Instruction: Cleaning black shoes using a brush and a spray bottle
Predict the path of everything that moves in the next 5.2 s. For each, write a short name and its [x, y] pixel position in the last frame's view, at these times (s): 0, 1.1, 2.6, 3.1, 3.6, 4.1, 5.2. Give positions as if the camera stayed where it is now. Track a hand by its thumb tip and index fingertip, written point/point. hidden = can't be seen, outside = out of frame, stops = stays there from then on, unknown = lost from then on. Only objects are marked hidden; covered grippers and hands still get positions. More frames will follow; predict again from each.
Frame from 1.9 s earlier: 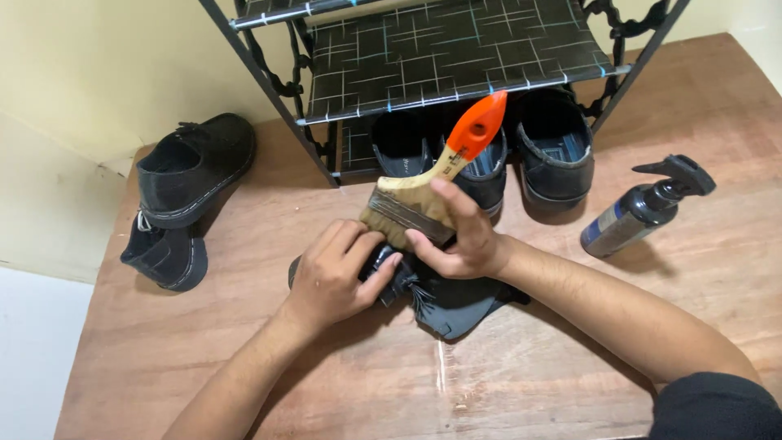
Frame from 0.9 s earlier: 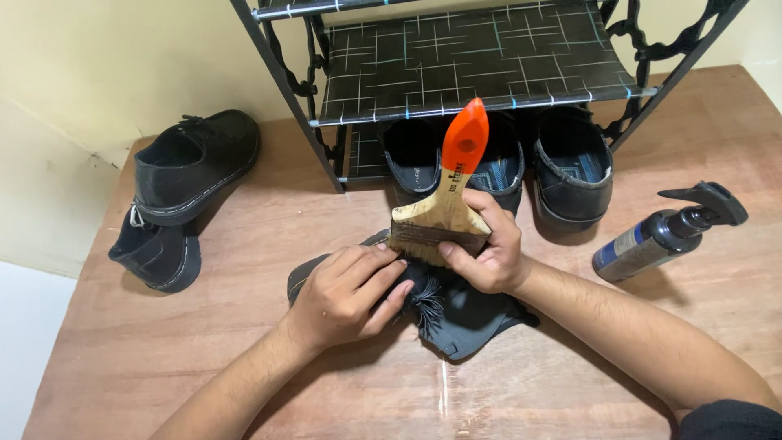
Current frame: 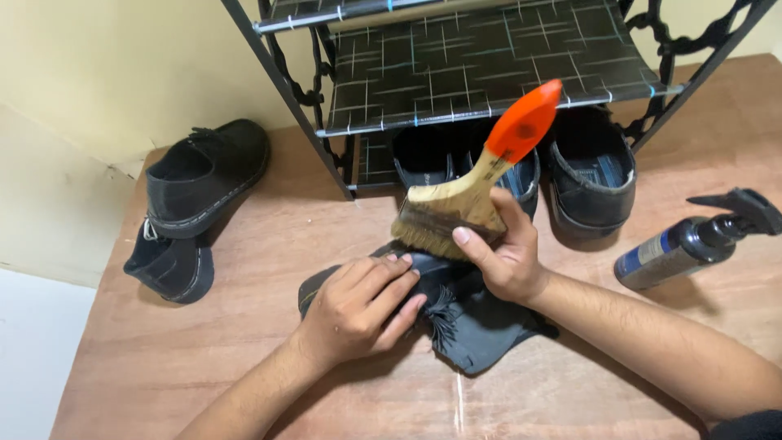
wide paintbrush with orange handle: [466, 196] [462, 200] [454, 196] [457, 186] [455, 196] [469, 176] [447, 187]
right hand: [463, 233]/[475, 200] [472, 232]/[475, 199] [468, 231]/[470, 198] [465, 223]/[472, 189] [468, 229]/[471, 194] [474, 216]/[486, 182] [460, 224]/[464, 184]

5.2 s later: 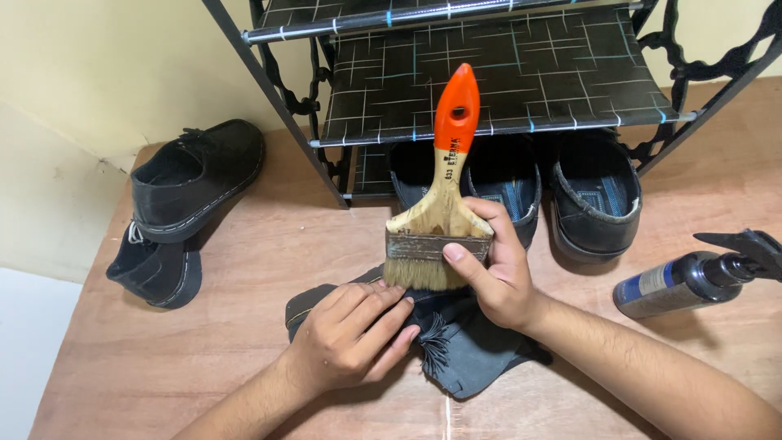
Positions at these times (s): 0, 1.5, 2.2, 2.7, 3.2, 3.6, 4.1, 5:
wide paintbrush with orange handle: [442, 209] [445, 212] [446, 203] [445, 219] [446, 219] [461, 208] [436, 230] [441, 221]
right hand: [454, 249]/[461, 207] [459, 249]/[464, 210] [454, 243]/[462, 203] [457, 255]/[462, 221] [460, 257]/[460, 223] [459, 248]/[473, 216] [451, 261]/[452, 233] [457, 257]/[457, 229]

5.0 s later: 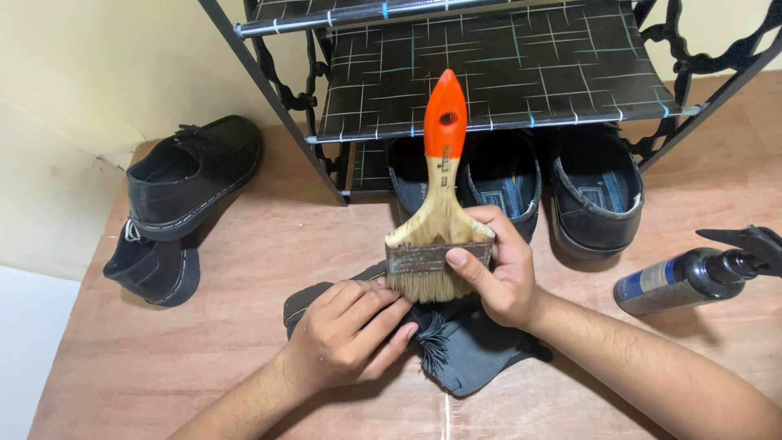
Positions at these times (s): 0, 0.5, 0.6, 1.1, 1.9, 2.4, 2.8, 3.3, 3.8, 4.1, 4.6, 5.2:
wide paintbrush with orange handle: [440, 218] [440, 214] [441, 212] [451, 204] [440, 203] [440, 201] [437, 200] [437, 198] [445, 232] stops
right hand: [456, 254]/[456, 225] [451, 247]/[455, 213] [454, 248]/[456, 216] [460, 244]/[466, 210] [452, 243]/[456, 208] [453, 242]/[457, 206] [447, 235]/[453, 205] [446, 236]/[451, 205] [439, 272]/[459, 234] [436, 268]/[457, 232] stops

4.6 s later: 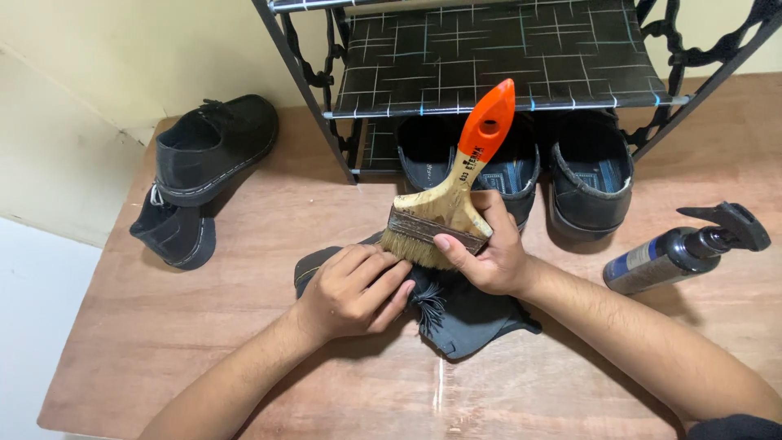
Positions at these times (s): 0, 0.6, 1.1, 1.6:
wide paintbrush with orange handle: [448, 199] [448, 198] [427, 218] [440, 236]
right hand: [439, 234]/[458, 204] [439, 234]/[458, 203] [430, 244]/[437, 220] [438, 266]/[432, 245]

